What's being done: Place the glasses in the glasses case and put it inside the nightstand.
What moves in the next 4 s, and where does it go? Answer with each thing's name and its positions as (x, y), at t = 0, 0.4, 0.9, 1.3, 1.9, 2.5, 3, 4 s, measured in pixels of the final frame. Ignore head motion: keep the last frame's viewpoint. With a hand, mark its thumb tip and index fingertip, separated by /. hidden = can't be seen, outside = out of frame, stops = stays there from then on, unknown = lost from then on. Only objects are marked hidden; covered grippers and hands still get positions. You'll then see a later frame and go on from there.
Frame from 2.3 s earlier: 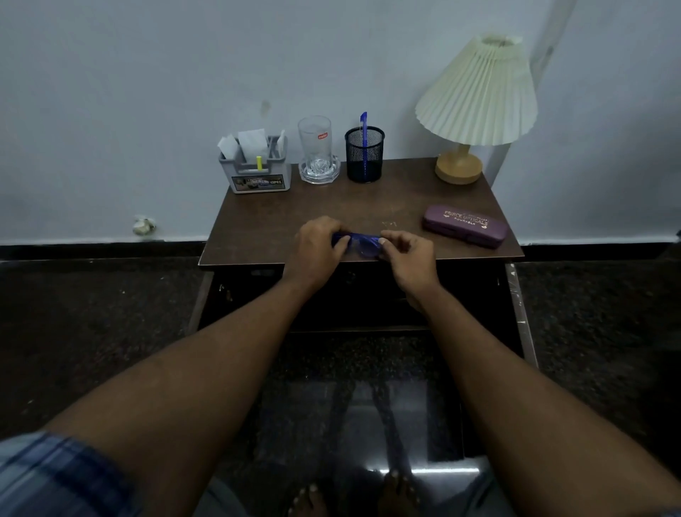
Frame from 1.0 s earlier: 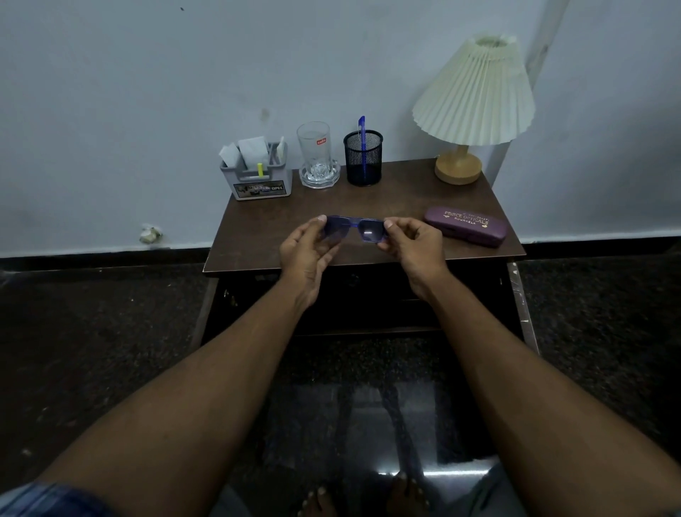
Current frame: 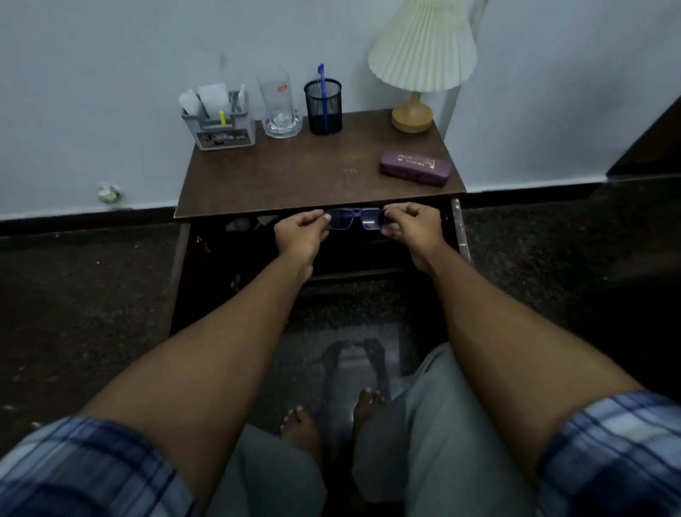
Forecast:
blue-framed glasses: (356, 219) (377, 237) (375, 234) (347, 209) (325, 185) stops
purple glasses case: (415, 167) (415, 167) (415, 167) (415, 167) (415, 167) (408, 164) (407, 169) (327, 217)
left hand: (327, 218)/(323, 217) (353, 240)/(348, 237) (350, 238)/(347, 236) (317, 216)/(315, 212) (299, 187)/(296, 182) (399, 180)/(395, 160) (401, 181)/(381, 152) (319, 242)/(292, 189)
right hand: (387, 214)/(385, 214) (402, 236)/(400, 233) (398, 228)/(397, 227) (377, 203)/(375, 199) (351, 178)/(351, 176) (408, 176)/(418, 153) (410, 184)/(413, 160) (329, 195)/(331, 193)

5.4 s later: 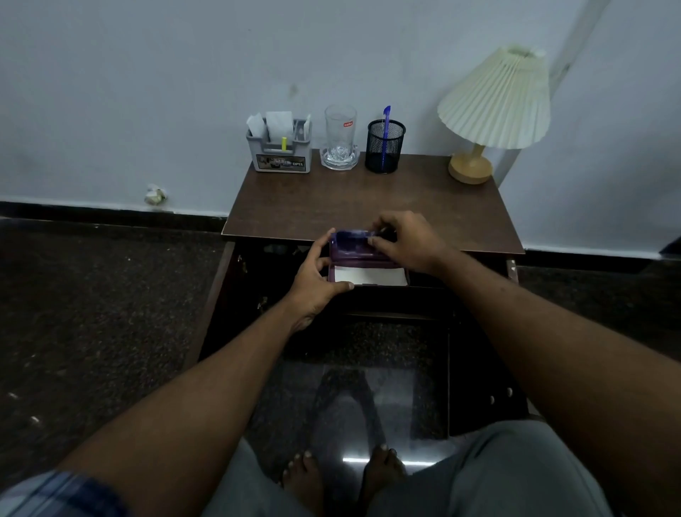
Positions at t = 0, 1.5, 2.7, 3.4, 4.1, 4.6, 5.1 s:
purple glasses case: (367, 267) (370, 272) (412, 290) (421, 262) stops
brown nightstand door: (232, 304) (232, 304) (232, 304) (232, 304) (232, 304) (232, 304) (223, 336)
brown nightstand door: (490, 357) (490, 357) (490, 357) (490, 357) (490, 357) (490, 357) (528, 396)
left hand: (354, 290)/(335, 235) (347, 269)/(348, 255) (387, 297)/(379, 289) (398, 276)/(393, 277) (362, 296)/(366, 290) (257, 319)/(264, 320) (184, 368)/(194, 374)
right hand: (373, 240)/(373, 236) (397, 269)/(401, 262) (441, 279)/(446, 286) (438, 278)/(437, 276) (432, 293)/(433, 285) (461, 327)/(462, 327) (530, 367)/(533, 378)

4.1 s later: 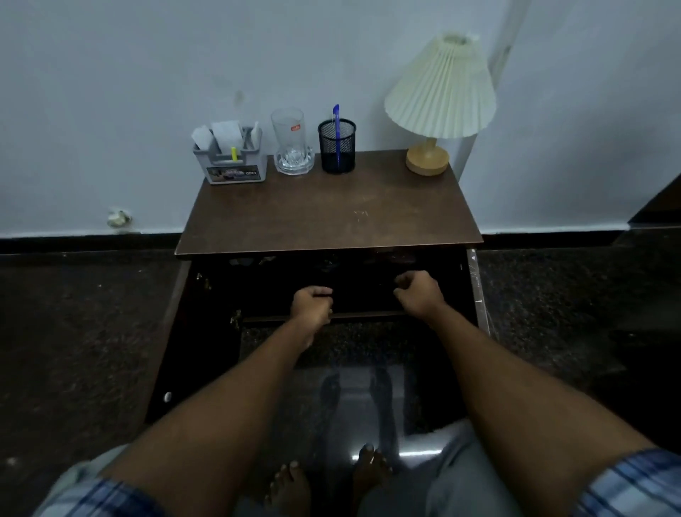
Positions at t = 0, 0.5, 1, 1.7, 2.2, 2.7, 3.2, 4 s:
brown nightstand door: (196, 333) (196, 333) (185, 357) (226, 353) (256, 321) (265, 295) stops
brown nightstand door: (466, 298) (466, 298) (460, 317) (436, 326) (414, 303) (410, 286) stops
left hand: (327, 300)/(331, 294) (210, 339)/(218, 339) (139, 397)/(153, 401) (220, 385)/(218, 394) (286, 332)/(281, 340) (307, 290)/(307, 297) (311, 270)/(312, 278) (304, 277)/(309, 283)
right hand: (396, 289)/(399, 281) (415, 325)/(417, 324) (487, 358)/(492, 368) (448, 382)/(446, 384) (379, 332)/(379, 345) (352, 290)/(352, 307) (349, 267)/(350, 282) (350, 268)/(349, 279)

